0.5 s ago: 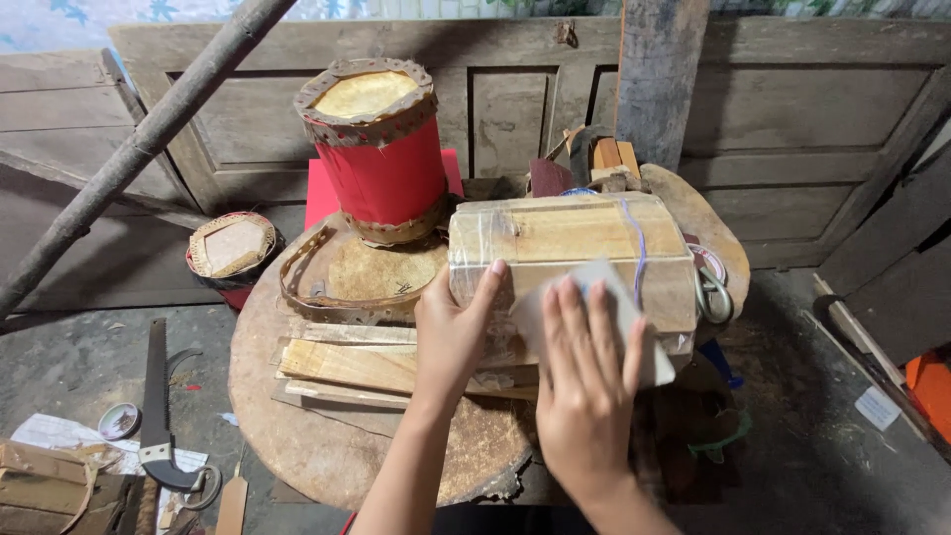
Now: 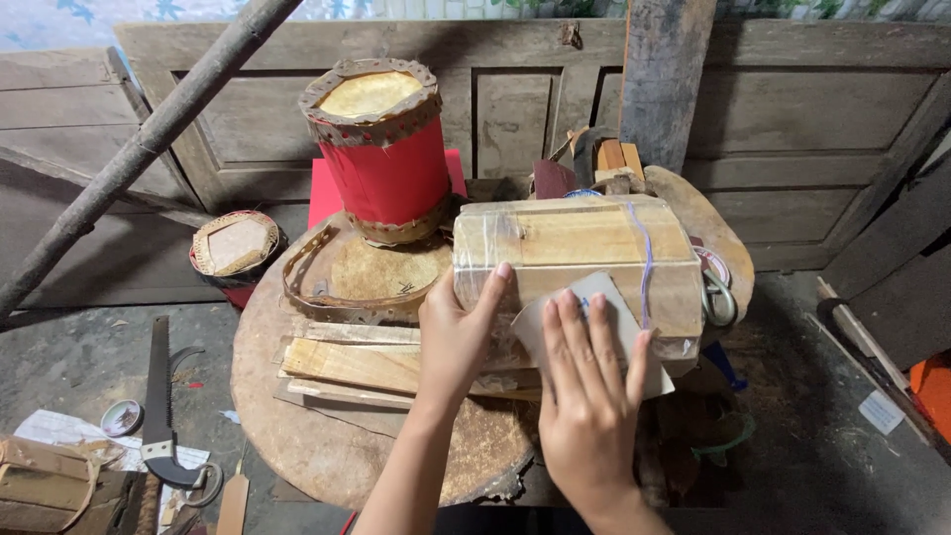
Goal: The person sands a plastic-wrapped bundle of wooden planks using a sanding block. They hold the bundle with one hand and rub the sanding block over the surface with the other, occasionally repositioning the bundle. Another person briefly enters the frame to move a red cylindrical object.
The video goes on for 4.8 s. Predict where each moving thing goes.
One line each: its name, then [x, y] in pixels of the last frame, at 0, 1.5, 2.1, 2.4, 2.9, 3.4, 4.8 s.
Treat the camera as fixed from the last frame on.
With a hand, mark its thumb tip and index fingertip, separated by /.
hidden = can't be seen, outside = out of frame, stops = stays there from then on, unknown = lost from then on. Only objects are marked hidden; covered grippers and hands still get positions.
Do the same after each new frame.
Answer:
grey-backed sandpaper sheet: [593, 339] [604, 270] [613, 260] [614, 260] [602, 279] [617, 256] [600, 301]
left hand: [505, 268]/[506, 281] [505, 253]/[502, 261] [505, 255]/[503, 254] [505, 253]/[502, 256] [504, 248]/[502, 260] [505, 245]/[504, 254] [508, 253]/[504, 265]
right hand: [554, 362]/[550, 308] [559, 301]/[554, 245] [572, 294]/[559, 234] [556, 281]/[561, 228] [576, 313]/[551, 255] [560, 277]/[566, 222] [560, 333]/[555, 269]

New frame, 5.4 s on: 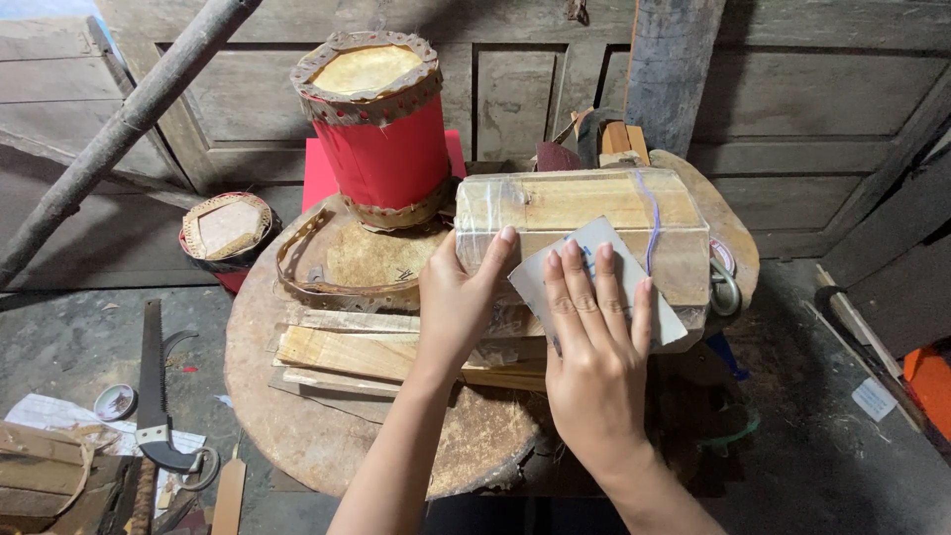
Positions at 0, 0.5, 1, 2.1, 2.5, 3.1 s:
plastic-wrapped bundle of wooden planks: [581, 262] [583, 262] [582, 261] [585, 286] [588, 244] [587, 248]
grey-backed sandpaper sheet: [597, 290] [581, 297] [579, 287] [705, 194] [722, 179] [666, 228]
left hand: [510, 232]/[505, 242] [510, 232]/[506, 247] [512, 232]/[506, 244] [485, 224]/[489, 269] [489, 221]/[500, 246] [494, 226]/[511, 246]
right hand: [560, 319]/[551, 257] [545, 327]/[535, 269] [529, 313]/[532, 256] [694, 211]/[707, 172] [722, 201]/[716, 221] [645, 265]/[656, 199]

